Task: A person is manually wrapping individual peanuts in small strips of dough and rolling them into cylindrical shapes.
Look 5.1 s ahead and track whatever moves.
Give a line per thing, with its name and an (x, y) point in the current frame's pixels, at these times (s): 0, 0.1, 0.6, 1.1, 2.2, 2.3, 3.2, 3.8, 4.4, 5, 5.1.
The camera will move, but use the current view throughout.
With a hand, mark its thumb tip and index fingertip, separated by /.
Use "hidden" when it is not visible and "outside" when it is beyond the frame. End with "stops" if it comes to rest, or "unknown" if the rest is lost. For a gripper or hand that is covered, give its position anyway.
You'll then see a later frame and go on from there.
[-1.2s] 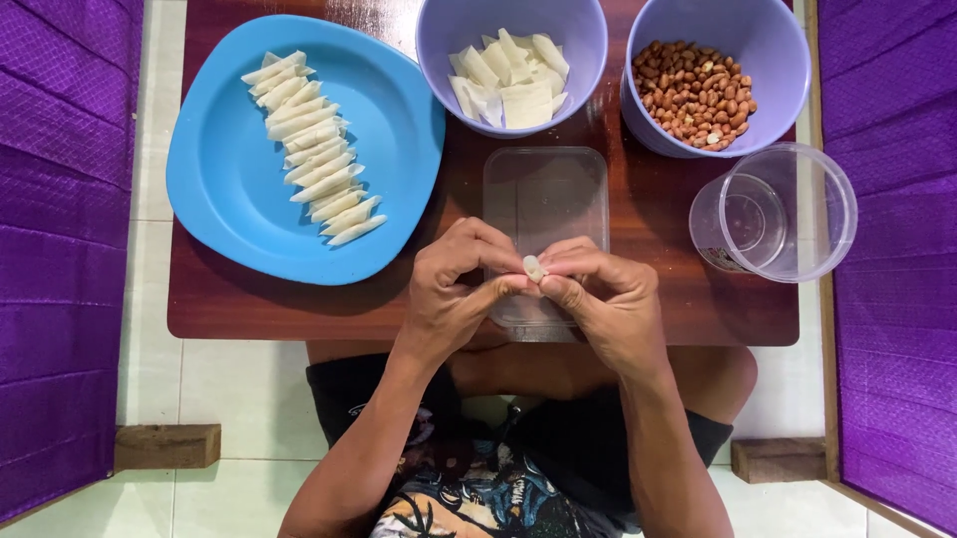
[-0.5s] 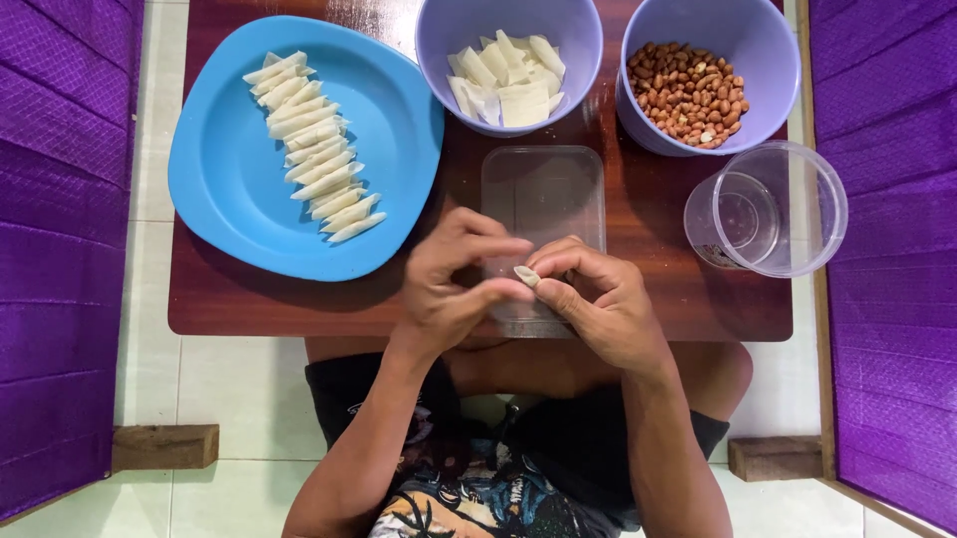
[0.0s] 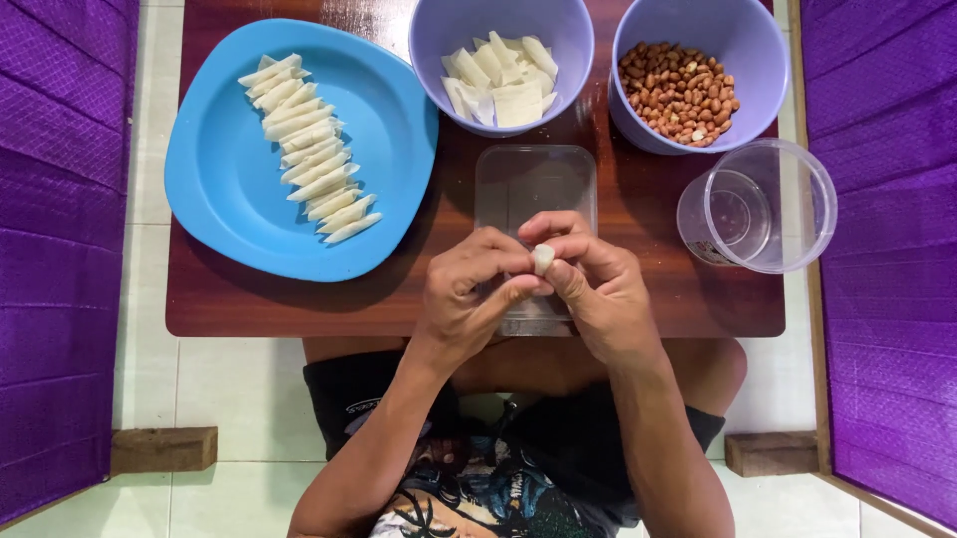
rolled dough cylinder: (543, 259) (544, 253) (334, 205) (302, 199) (307, 165) stops
purple bowl of dough strips: (501, 54) (501, 54) (501, 54) (501, 54) (501, 54) (511, 75) (534, 98) stops
left hand: (546, 280)/(545, 272) (536, 277)/(539, 271) (295, 215)/(302, 204) (298, 219)/(293, 205) (413, 223)/(413, 199) (459, 200)/(439, 167) (454, 169)/(432, 98) (467, 173)/(436, 96) stops
right hand: (548, 259)/(534, 263) (552, 253)/(536, 260) (347, 196)/(347, 201) (287, 190)/(323, 199) (514, 163)/(505, 132) (516, 185)/(508, 176) (551, 131)/(556, 130) (555, 127)/(560, 125) (525, 118)/(534, 119) (532, 123)/(547, 119) (534, 105)/(548, 101)

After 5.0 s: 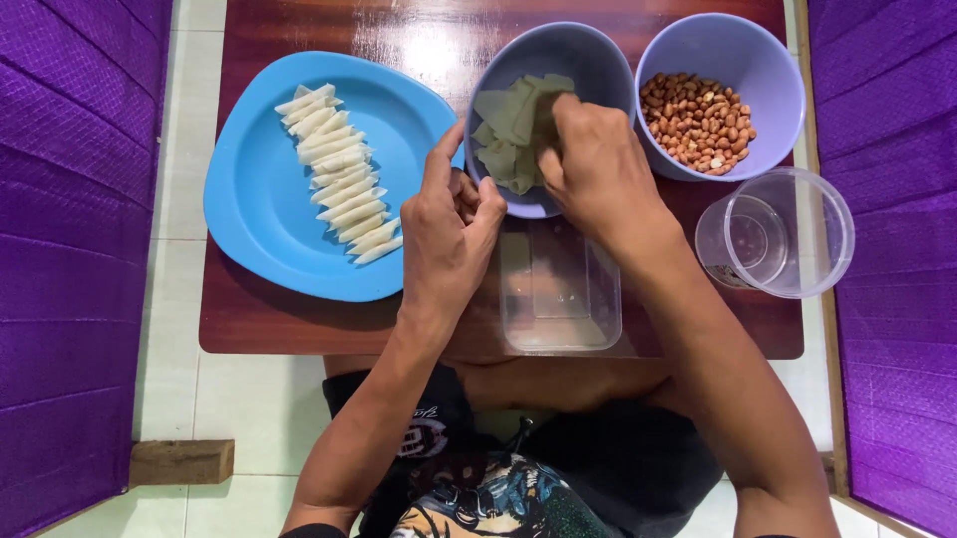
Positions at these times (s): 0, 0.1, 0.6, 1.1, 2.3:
purple bowl of dough strips: (549, 120) (551, 119) (533, 90) (525, 79) (525, 79)
thin white dough strip: hidden hidden (542, 136) (556, 259) (544, 248)
left hand: (490, 189)/(462, 119) (492, 189)/(463, 119) (478, 145)/(440, 75) (563, 283)/(546, 195) (533, 244)/(538, 234)
right hand: (552, 142)/(565, 138) (554, 125)/(568, 122) (587, 135)/(577, 117) (567, 270)/(583, 251) (560, 244)/(559, 221)

